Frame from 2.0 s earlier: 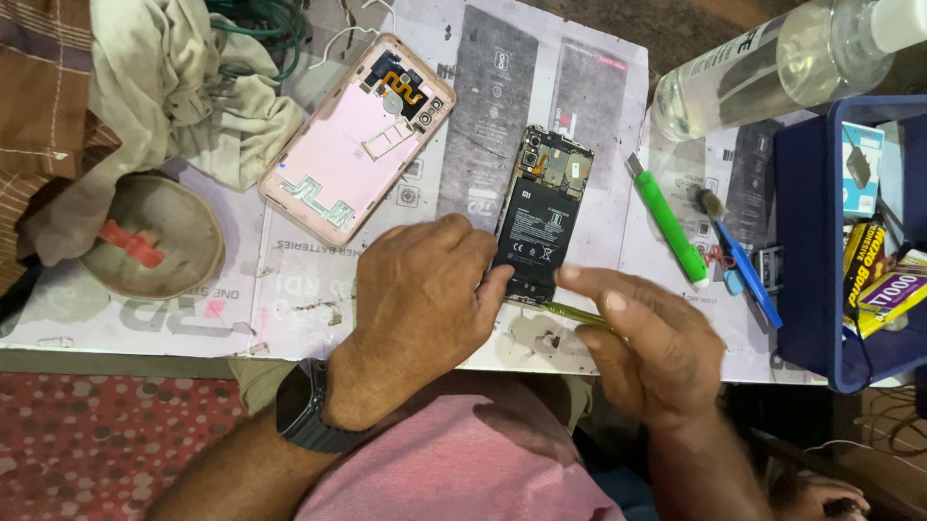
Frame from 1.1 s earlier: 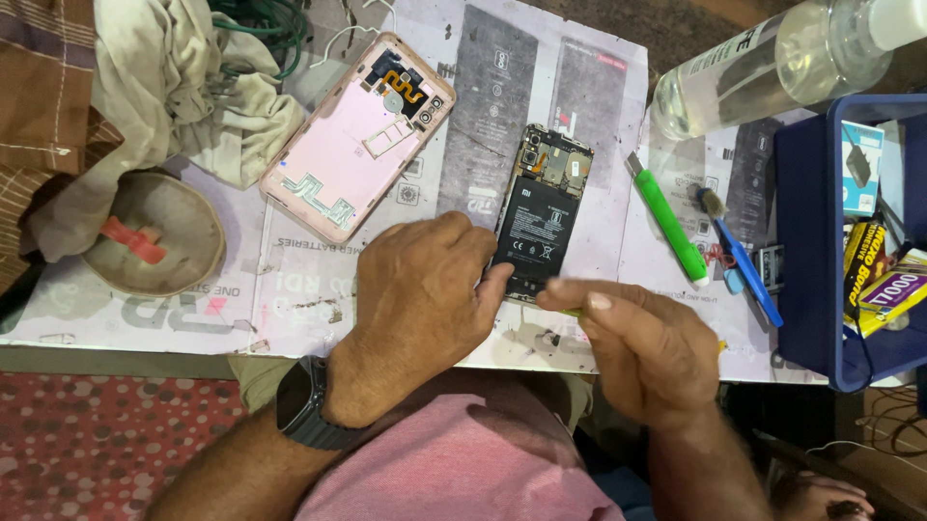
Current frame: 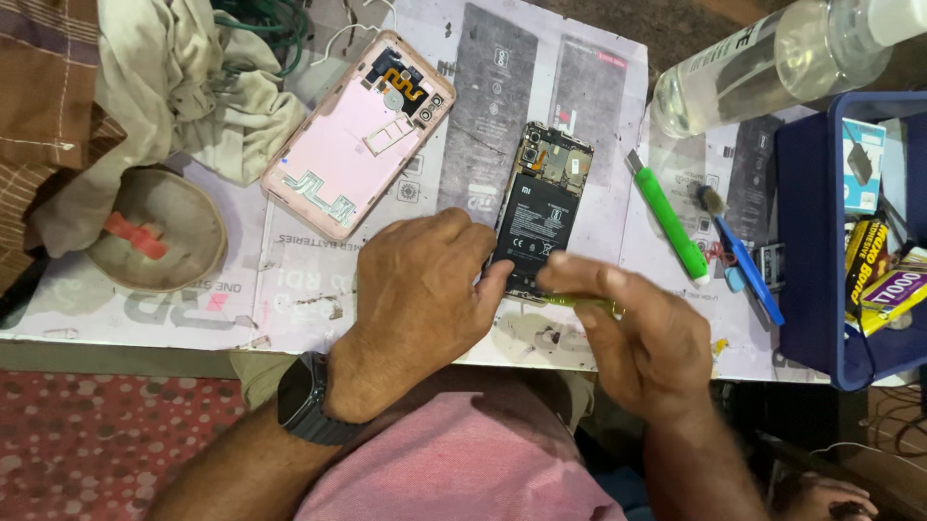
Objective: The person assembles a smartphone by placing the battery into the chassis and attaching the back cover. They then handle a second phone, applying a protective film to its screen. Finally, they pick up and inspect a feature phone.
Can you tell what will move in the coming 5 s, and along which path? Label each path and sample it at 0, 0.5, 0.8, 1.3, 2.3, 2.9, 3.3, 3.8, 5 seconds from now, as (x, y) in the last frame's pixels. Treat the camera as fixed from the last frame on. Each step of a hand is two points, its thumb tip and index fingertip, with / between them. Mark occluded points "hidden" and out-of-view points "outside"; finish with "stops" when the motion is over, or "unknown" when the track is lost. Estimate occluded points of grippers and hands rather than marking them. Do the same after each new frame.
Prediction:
opened smartphone chassis with black battery: (542, 213) (549, 215) (563, 229) (570, 229) (551, 213) (572, 212) (569, 243) (559, 250) (556, 258)
thin yellow-green screwdriver: (577, 302) (605, 317) (620, 326) (664, 280) hidden hidden hidden (689, 248) (689, 248)
left hand: (507, 269)/(485, 256) (510, 269)/(488, 256) (519, 272)/(500, 261) (524, 274)/(510, 260) (502, 292)/(496, 283) (500, 302)/(496, 216) (524, 289)/(539, 237) (521, 299)/(539, 257) (519, 302)/(534, 258)
right hand: (576, 305)/(608, 270) (578, 324)/(587, 307) (608, 357)/(659, 343) (670, 303)/(691, 310) (589, 145)/(593, 134) (604, 182)/(630, 124) (608, 213)/(615, 148) (582, 274)/(577, 217) (596, 268)/(578, 240)

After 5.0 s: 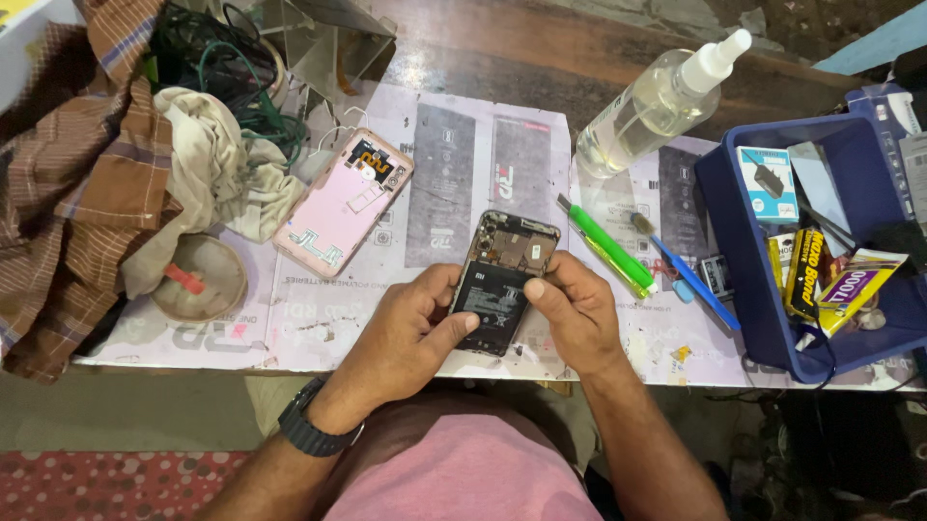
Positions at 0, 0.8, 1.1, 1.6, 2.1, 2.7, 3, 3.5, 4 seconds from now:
opened smartphone chassis with black battery: (500, 282) (501, 288) (501, 288) (500, 290) (498, 290) (498, 288) (498, 279) (469, 272) (509, 277)
left hand: (471, 319)/(480, 284) (472, 322)/(480, 283) (472, 321)/(478, 285) (472, 323)/(479, 288) (474, 326)/(479, 288) (473, 322)/(485, 280) (473, 313)/(483, 274) (455, 308)/(457, 270) (500, 289)/(502, 224)
right hand: (534, 287)/(520, 269) (532, 289)/(516, 271) (531, 290)/(516, 275) (531, 292)/(516, 276) (529, 291)/(512, 277) (529, 284)/(510, 270) (517, 284)/(510, 264) (515, 276)/(521, 226) (546, 290)/(532, 257)

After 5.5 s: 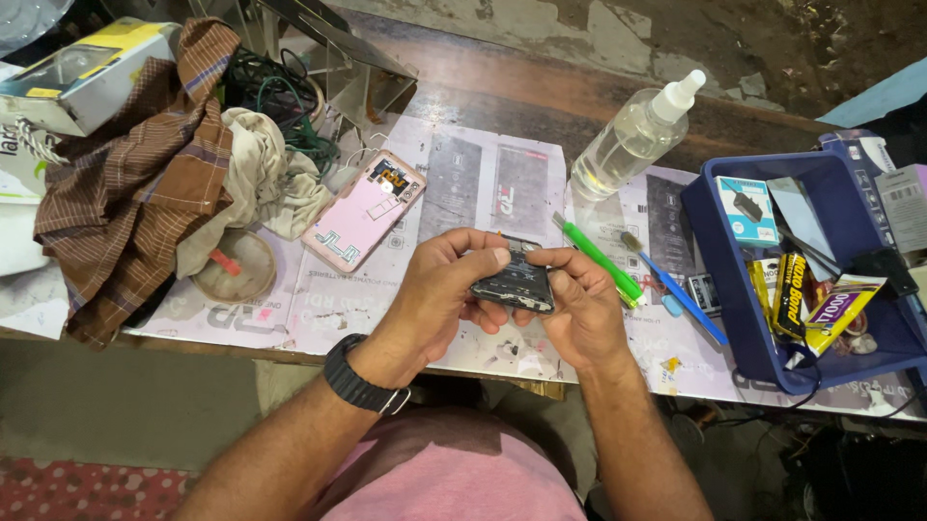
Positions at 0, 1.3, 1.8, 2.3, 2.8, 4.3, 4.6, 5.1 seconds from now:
opened smartphone chassis with black battery: (514, 279) (536, 279) (562, 273) (566, 273) (523, 287) (501, 278) stops
left hand: (500, 252)/(507, 254) (534, 331)/(519, 259) (548, 361)/(554, 344) (558, 381)/(553, 357) (523, 332)/(511, 280) (482, 302)/(485, 259) stops
right hand: (562, 277)/(535, 259) (556, 273)/(524, 236) (577, 259)/(510, 259) (590, 255)/(515, 256) (547, 278)/(524, 259) (530, 289)/(515, 262) stops

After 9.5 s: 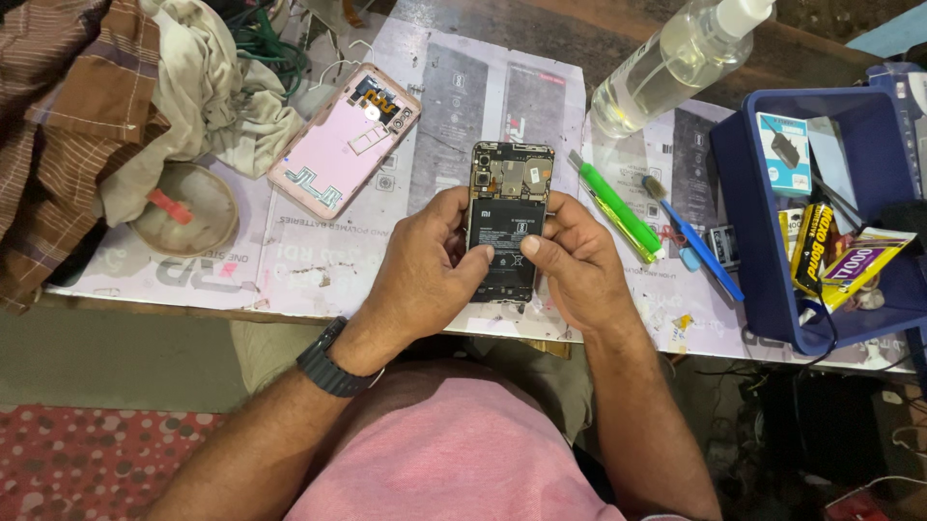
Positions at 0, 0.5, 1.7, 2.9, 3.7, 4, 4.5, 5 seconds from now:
opened smartphone chassis with black battery: (507, 221) (509, 221) (504, 222) (512, 233) (523, 249) stops
left hand: (487, 249)/(489, 211) (485, 249)/(487, 210) (483, 251)/(483, 211) (486, 255)/(500, 208) (492, 269)/(515, 216) stops
right hand: (526, 241)/(516, 199) (527, 243)/(518, 200) (526, 242)/(518, 200) (548, 223)/(535, 215) (561, 210)/(550, 218) (567, 200)/(550, 199) (529, 204)/(541, 180) (537, 216)/(540, 178)

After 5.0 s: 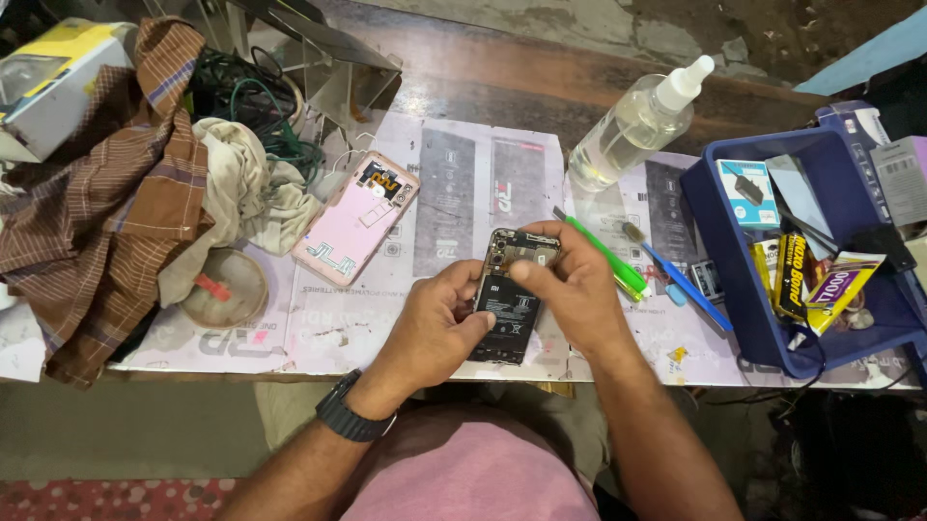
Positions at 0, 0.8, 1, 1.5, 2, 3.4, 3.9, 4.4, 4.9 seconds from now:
opened smartphone chassis with black battery: (511, 295) (508, 300) (496, 309) (489, 308) (491, 287) (517, 274) (515, 272) stops
left hand: (490, 316)/(501, 275) (487, 294)/(489, 288) (479, 280)/(486, 283) (470, 275)/(476, 282) (465, 271)/(479, 251) (485, 310)/(499, 266) (484, 308)/(498, 262) (478, 299)/(480, 234) (478, 299)/(479, 235)
right hand: (519, 269)/(520, 235) (508, 267)/(516, 239) (503, 271)/(503, 251) (516, 284)/(506, 250) (518, 309)/(513, 262) (531, 312)/(526, 266) (538, 303)/(527, 263) (548, 287)/(529, 257) (544, 289)/(527, 261)

